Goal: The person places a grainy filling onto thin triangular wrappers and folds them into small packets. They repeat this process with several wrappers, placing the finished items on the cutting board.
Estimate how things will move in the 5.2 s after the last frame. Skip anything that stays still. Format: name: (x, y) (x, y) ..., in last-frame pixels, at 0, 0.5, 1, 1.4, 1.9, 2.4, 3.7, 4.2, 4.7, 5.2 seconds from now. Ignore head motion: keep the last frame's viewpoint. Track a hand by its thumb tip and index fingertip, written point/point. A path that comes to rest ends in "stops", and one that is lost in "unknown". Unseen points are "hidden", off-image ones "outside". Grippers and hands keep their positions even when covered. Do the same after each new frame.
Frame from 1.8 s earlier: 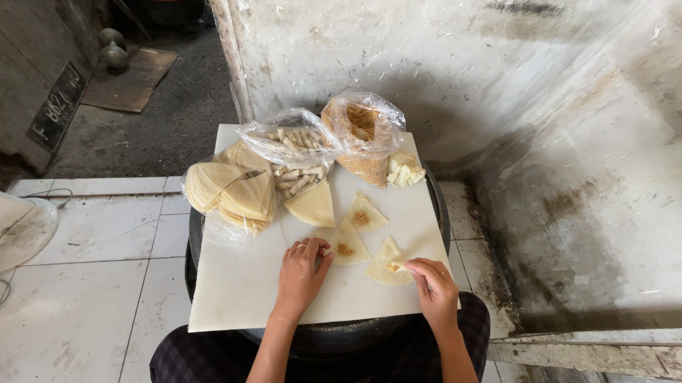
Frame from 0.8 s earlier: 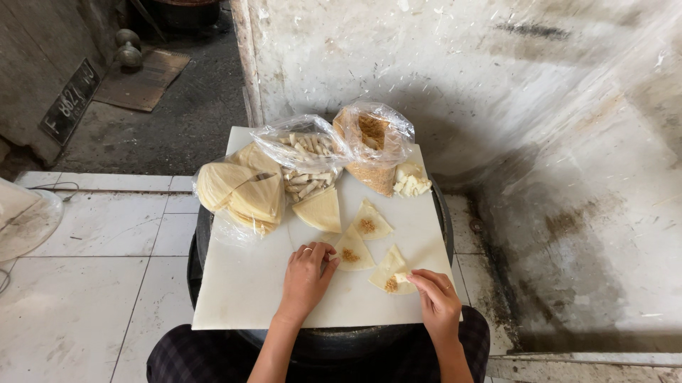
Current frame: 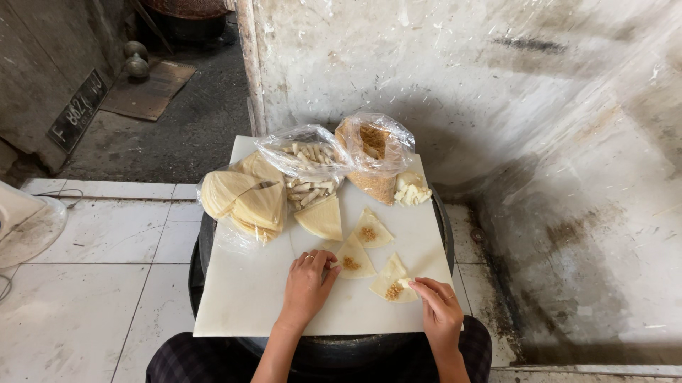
small rolled wrapper packet: (406, 283) (406, 281) (407, 281) (409, 280) (408, 280) (409, 281) (454, 155) hidden hidden hidden
right hand: (422, 289)/(413, 279) (420, 287)/(415, 278) (421, 285)/(416, 277) (423, 283)/(420, 275) (422, 283)/(420, 275) (422, 282)/(421, 274) (462, 169)/(471, 163) (367, 255)/(374, 245) (354, 263)/(358, 256) (355, 273)/(357, 264)

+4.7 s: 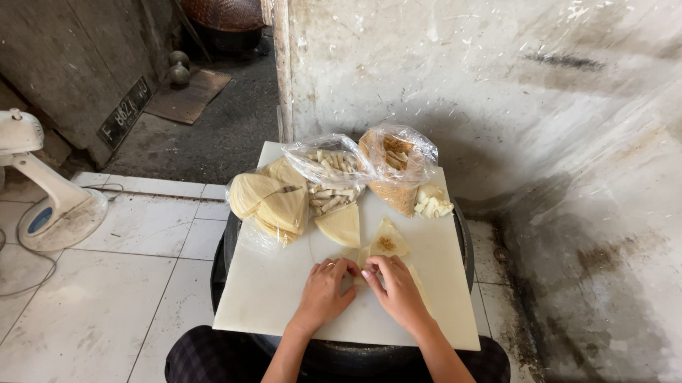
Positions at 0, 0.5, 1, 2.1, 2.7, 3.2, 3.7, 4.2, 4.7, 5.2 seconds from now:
left hand: (354, 289)/(354, 274) (356, 274)/(352, 271) (358, 273)/(355, 267) (357, 268)/(351, 265) stops

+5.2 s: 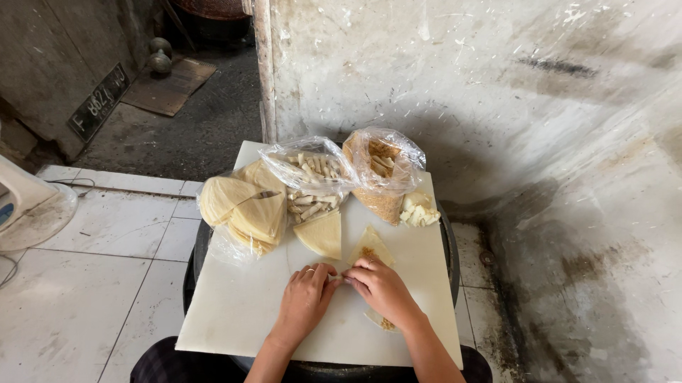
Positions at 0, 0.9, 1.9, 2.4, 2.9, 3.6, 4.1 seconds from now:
thin triangular wrapper with grainy filling: (338, 277) (343, 265) (336, 274) (340, 277) (364, 236) hidden hidden
left hand: (337, 281)/(331, 277) (341, 290)/(335, 280) (340, 285)/(332, 276) (338, 285)/(332, 280) (344, 291)/(332, 281) (351, 320)/(341, 312) (366, 317)/(358, 313)
right hand: (349, 282)/(347, 277) (352, 273)/(351, 262) (345, 280)/(344, 269) (343, 288)/(343, 275) (362, 242)/(370, 238) (409, 301)/(411, 294) (407, 314)/(412, 312)

